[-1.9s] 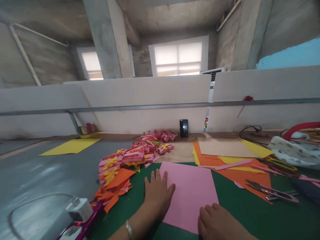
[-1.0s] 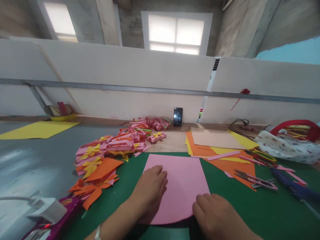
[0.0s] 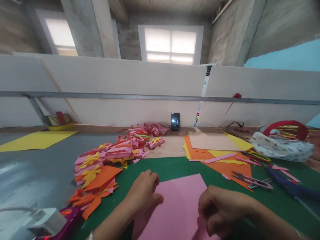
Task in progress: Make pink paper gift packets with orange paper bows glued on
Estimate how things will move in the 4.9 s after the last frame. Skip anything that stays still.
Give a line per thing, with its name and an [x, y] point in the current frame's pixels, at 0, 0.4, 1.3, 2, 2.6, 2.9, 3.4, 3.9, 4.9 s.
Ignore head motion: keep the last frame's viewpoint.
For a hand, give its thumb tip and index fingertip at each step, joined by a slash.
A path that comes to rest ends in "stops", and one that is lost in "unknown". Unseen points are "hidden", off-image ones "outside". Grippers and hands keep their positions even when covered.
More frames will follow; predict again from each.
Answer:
pink paper sheet: [176, 210] [176, 216] [178, 197] [178, 206] [184, 206] [187, 205] [186, 205] [183, 207] [179, 210]
left hand: [160, 200]/[159, 187] [161, 206]/[167, 196] [157, 178]/[154, 187] [172, 185]/[174, 198] unknown
right hand: [210, 231]/[203, 228] [201, 204]/[200, 205] [205, 175]/[206, 179] [203, 175]/[198, 167] [205, 175]/[199, 165] [204, 175]/[199, 167] [203, 171]/[202, 173] [204, 167]/[207, 173] [200, 174]/[201, 177]

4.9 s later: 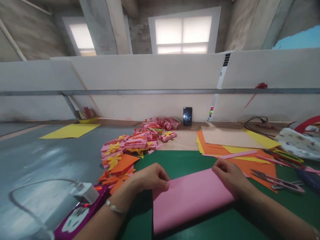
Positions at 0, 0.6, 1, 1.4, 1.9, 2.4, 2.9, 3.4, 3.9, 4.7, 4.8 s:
pink paper sheet: [192, 199] [192, 200] [189, 198] [190, 196] [197, 200] [203, 201] [189, 209] [201, 205] [177, 194] [188, 207] [189, 206]
left hand: [168, 190]/[170, 190] [165, 194]/[169, 190] [161, 188]/[165, 184] [176, 186]/[184, 186] [198, 189]/[197, 190] [207, 215]/[212, 185] [206, 231]/[216, 189] unknown
right hand: [214, 168]/[215, 172] [214, 170]/[215, 173] [214, 173]/[215, 176] [214, 174]/[212, 173] [214, 174]/[212, 172] [213, 174]/[209, 166] [206, 221]/[205, 213] [227, 193]/[230, 193] [212, 182]/[208, 175] [210, 176]/[207, 177] [210, 185]/[206, 182]

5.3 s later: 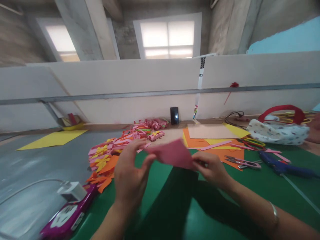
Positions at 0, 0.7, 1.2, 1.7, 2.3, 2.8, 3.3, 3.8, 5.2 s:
pink paper sheet: [171, 153] [178, 175] [177, 186] [179, 189] [181, 197] [181, 193] [184, 193] [187, 194] [174, 185]
left hand: [154, 156]/[151, 148] [166, 178]/[173, 175] [172, 170]/[172, 172] [174, 172]/[171, 176] [179, 170]/[176, 176] [177, 160]/[174, 168] [175, 159]/[173, 167] [171, 157]/[170, 164] [152, 161]/[148, 167]
right hand: [191, 163]/[189, 166] [198, 147]/[203, 153] [195, 157]/[199, 159] [194, 160]/[196, 162] [188, 165]/[188, 169] [188, 158]/[188, 166] [190, 154]/[196, 165] [187, 160]/[195, 169] [199, 174]/[202, 177]

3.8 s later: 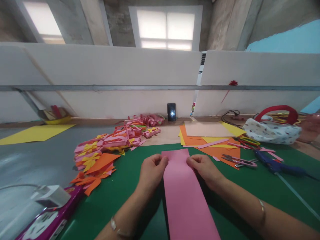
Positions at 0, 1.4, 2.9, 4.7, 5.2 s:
pink paper sheet: [185, 196] [171, 186] [180, 162] [166, 183] [166, 182]
left hand: [169, 156]/[168, 164] [147, 160]/[143, 166] [163, 162]/[171, 152] [147, 201]/[144, 217] [139, 192]/[135, 201]
right hand: [185, 160]/[193, 169] [197, 173]/[200, 176] [197, 157]/[200, 159] [191, 195]/[195, 200] [189, 186]/[193, 193]

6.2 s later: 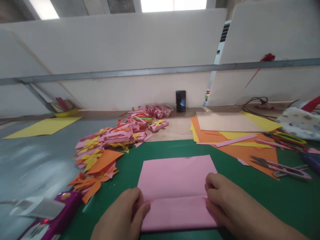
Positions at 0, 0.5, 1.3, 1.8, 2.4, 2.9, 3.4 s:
pink paper sheet: [178, 191] [178, 192] [183, 192] [182, 191] [183, 192] [184, 193] [180, 193]
left hand: [146, 201]/[140, 213] [146, 202]/[139, 214] [148, 201]/[145, 200] [167, 210]/[160, 215] [176, 212]/[162, 214] [182, 219]/[162, 213] [127, 238]/[120, 214]
right hand: [206, 199]/[210, 214] [204, 200]/[213, 215] [237, 208]/[237, 210] [211, 209]/[216, 213] [234, 237]/[229, 212] [245, 239]/[233, 213] [244, 238]/[232, 213]

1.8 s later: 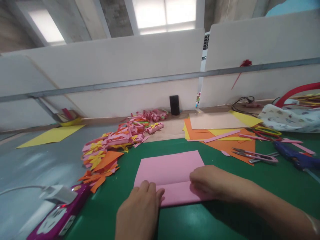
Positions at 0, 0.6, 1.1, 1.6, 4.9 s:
pink paper sheet: [171, 178] [172, 179] [174, 180] [171, 181] [163, 205]
left hand: [158, 192]/[154, 198] [166, 193]/[155, 196] [171, 199]/[155, 197] [127, 212]/[121, 197] unknown
right hand: [194, 190]/[198, 193] [211, 208]/[210, 192] [220, 210]/[212, 193] [220, 210]/[212, 193] [186, 183]/[195, 184]

